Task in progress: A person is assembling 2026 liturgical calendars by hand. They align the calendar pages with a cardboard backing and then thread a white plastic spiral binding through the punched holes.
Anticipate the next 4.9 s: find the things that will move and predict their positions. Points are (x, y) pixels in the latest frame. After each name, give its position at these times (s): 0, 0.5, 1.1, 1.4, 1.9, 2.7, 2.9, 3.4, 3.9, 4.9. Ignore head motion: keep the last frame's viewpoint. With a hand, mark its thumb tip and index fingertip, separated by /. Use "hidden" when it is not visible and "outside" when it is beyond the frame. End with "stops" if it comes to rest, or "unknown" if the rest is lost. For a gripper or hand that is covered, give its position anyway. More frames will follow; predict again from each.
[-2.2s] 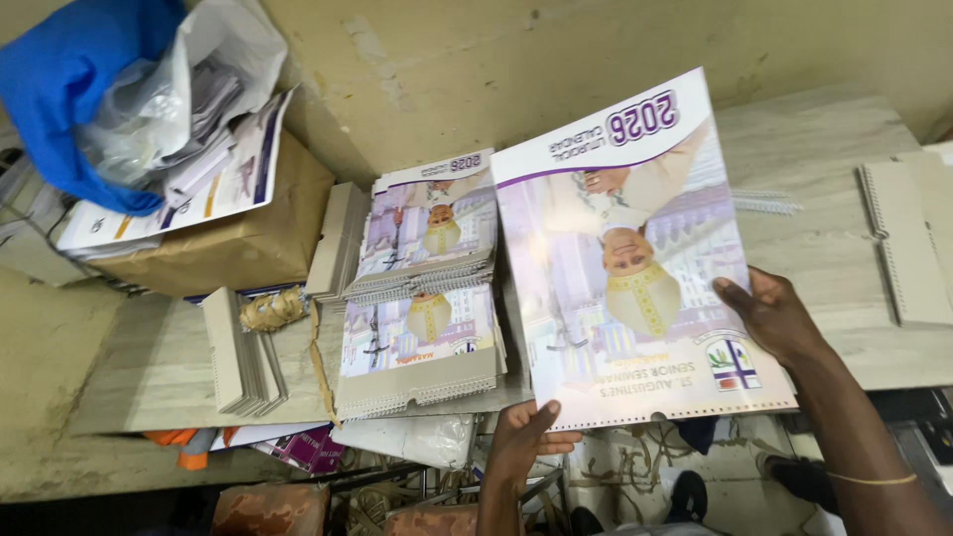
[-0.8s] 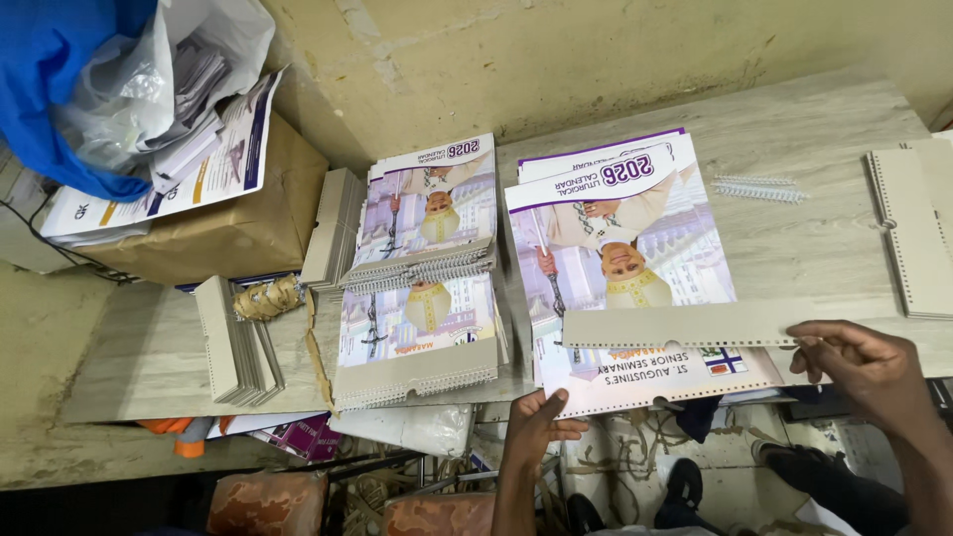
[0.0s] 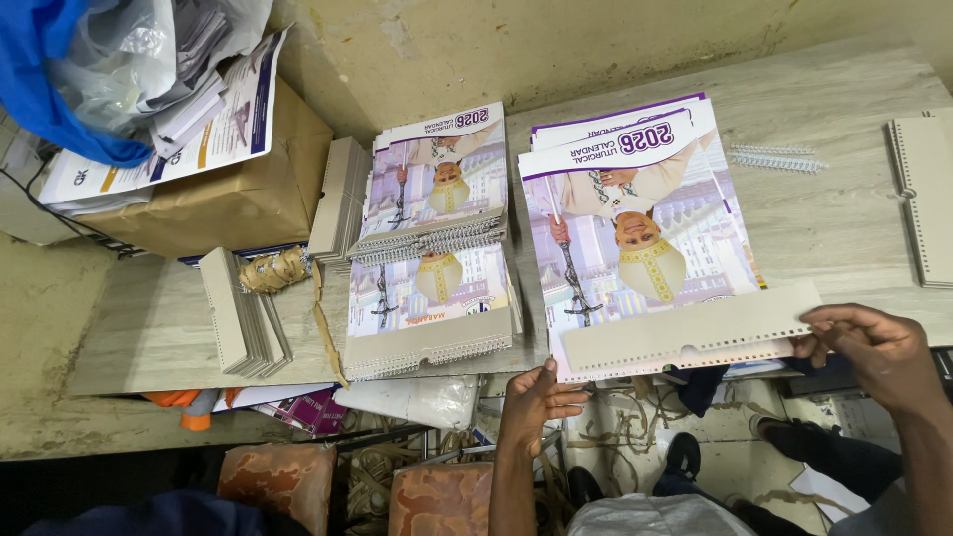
bunch of white spiral bindings: (776, 159) (776, 159) (776, 159) (776, 159) (776, 159) (765, 173) (784, 188) (776, 183) stops
right hand: (818, 328)/(801, 323) (826, 326)/(809, 319) (820, 329)/(805, 319) (815, 327)/(800, 320) (805, 332)/(789, 328) (762, 181)/(764, 161) (771, 185)/(802, 176) (814, 155)/(810, 148) (629, 196)/(646, 192) (833, 234)/(823, 229)

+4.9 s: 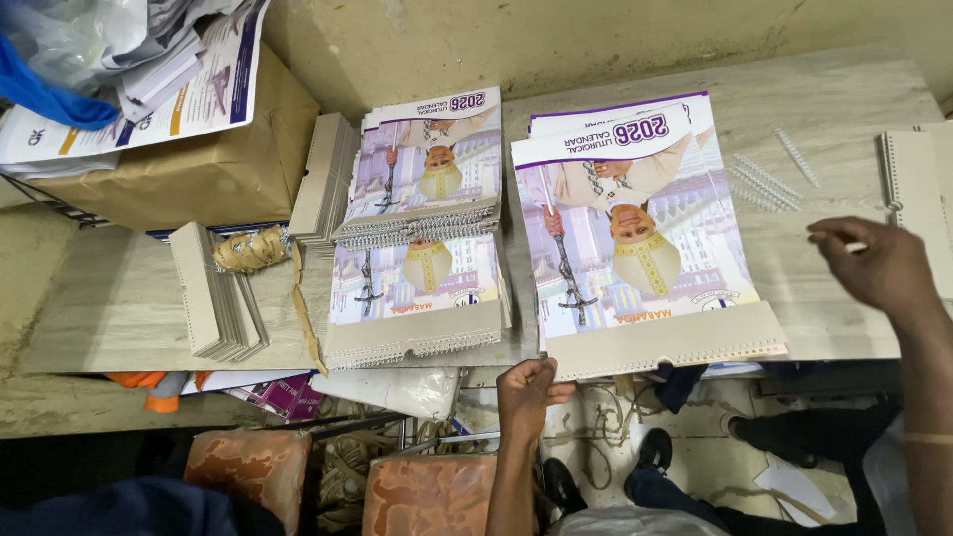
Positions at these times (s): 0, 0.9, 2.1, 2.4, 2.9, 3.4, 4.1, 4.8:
white spiral binding: hidden (775, 167) (813, 241) (678, 379) (597, 382) (592, 386) (609, 373) (605, 373)
right hand: (818, 240)/(809, 234) (790, 177)/(784, 175) (808, 255)/(809, 260) (705, 330)/(664, 364) (578, 382)/(577, 381) (574, 379)/(578, 371) (607, 379)/(605, 381) (643, 356)/(640, 366)

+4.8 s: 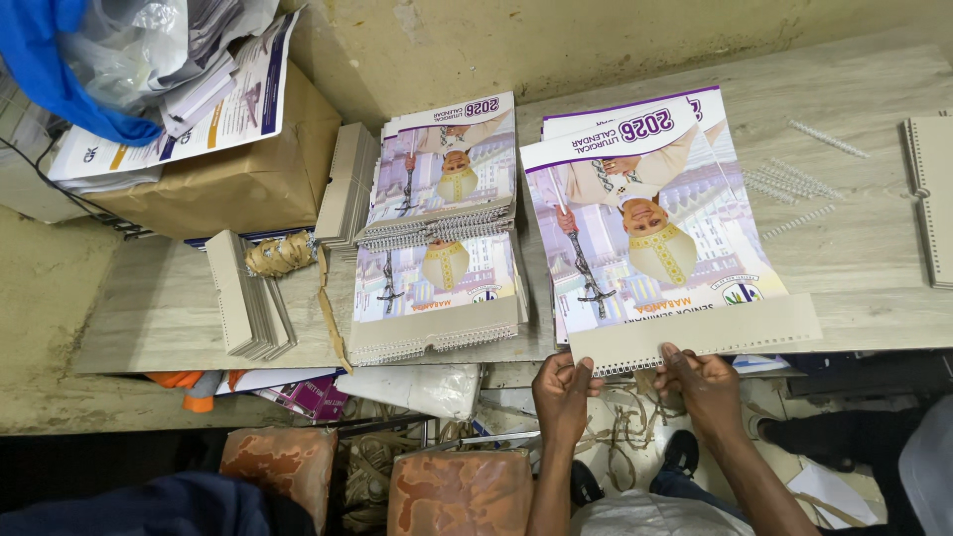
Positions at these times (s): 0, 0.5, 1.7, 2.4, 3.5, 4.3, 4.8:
2026 liturgical calendar page set: (655, 231) (655, 229) (648, 242) (647, 239) (645, 238) (642, 237) (677, 265)
punched cardboard backing strip: (694, 333) (700, 332) (667, 346) (666, 344) (664, 339) (659, 338) (698, 376)
white spiral binding: (625, 366) (633, 365) (603, 374) (602, 372) (600, 366) (596, 367) (627, 401)
white spiral binding: (798, 222) (798, 222) (757, 360) (724, 363) (727, 355) (721, 355) (769, 399)
left hand: (590, 360)/(581, 358) (623, 357)/(630, 375) (667, 348)/(683, 360) (685, 358)/(685, 369) (683, 358)/(687, 362) (690, 353)/(694, 366) (635, 382)/(618, 406)
right hand: (664, 349)/(661, 359) (724, 392)/(702, 426) (744, 357)/(730, 384) (706, 370)/(722, 354) (765, 357)/(757, 363) (745, 348)/(738, 363) (771, 390)/(750, 431)

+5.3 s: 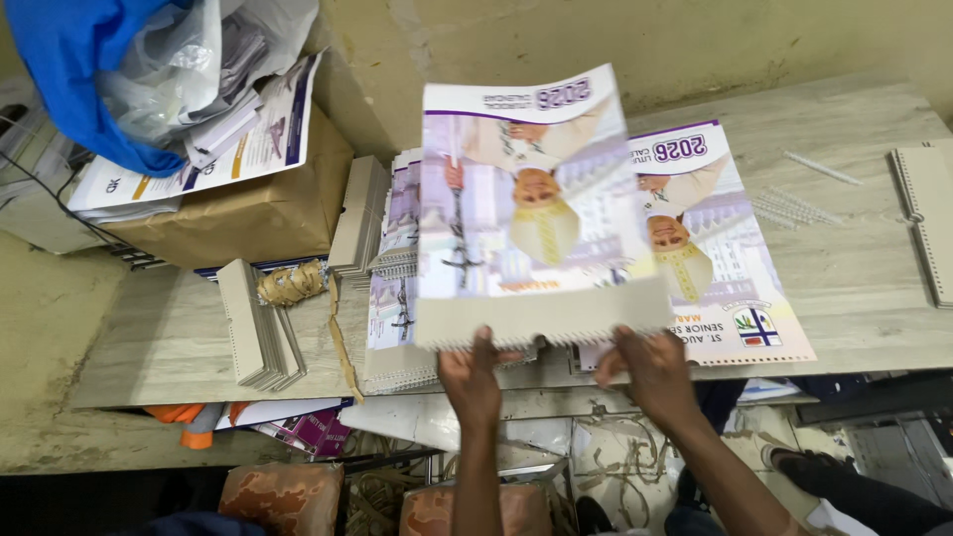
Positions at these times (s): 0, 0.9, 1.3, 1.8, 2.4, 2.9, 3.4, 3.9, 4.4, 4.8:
2026 liturgical calendar page set: (533, 208) (460, 199) stops
punched cardboard backing strip: (542, 316) (453, 248) stops
2026 liturgical calendar page set: (688, 246) (688, 246) (670, 252) (676, 245) (675, 241) (681, 241) (673, 241) stops
left hand: (480, 327)/(474, 350) (667, 337)/(662, 311) (732, 365)/(715, 350) (715, 349)/(711, 348) (721, 361)/(724, 336) (698, 324)/(673, 341) (669, 301)/(650, 333) (691, 318)/(677, 332) (705, 317)/(678, 340) (674, 318)/(663, 328)
right hand: (618, 323)/(603, 376) (578, 449)/(572, 463) (730, 447)/(725, 465) (786, 397)/(770, 402) (757, 344)/(752, 348) (764, 310)/(738, 300) (758, 313)/(754, 322) (741, 304)/(765, 300) (757, 281)/(742, 303) (746, 309)/(767, 337)

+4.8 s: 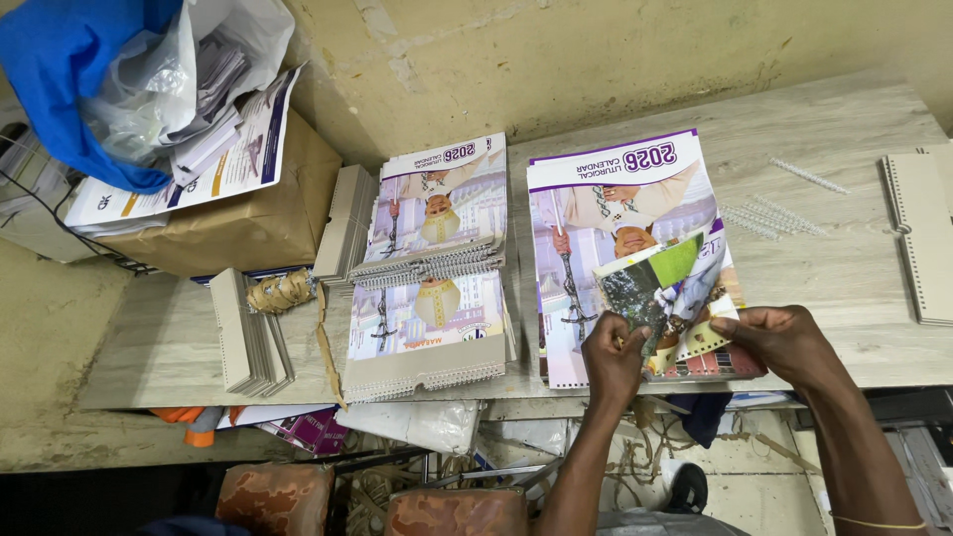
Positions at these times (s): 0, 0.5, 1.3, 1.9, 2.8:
2026 liturgical calendar page set: (633, 256) (630, 253) (641, 243) (664, 255) (701, 211)
left hand: (642, 330)/(630, 341) (667, 340)/(662, 323) (616, 295)/(626, 279) (566, 261)/(547, 276) (582, 292)/(563, 280)
right hand: (712, 322)/(731, 352) (684, 307)/(736, 333) (749, 267)/(686, 282) (769, 237)/(751, 230) (794, 272)/(793, 274)

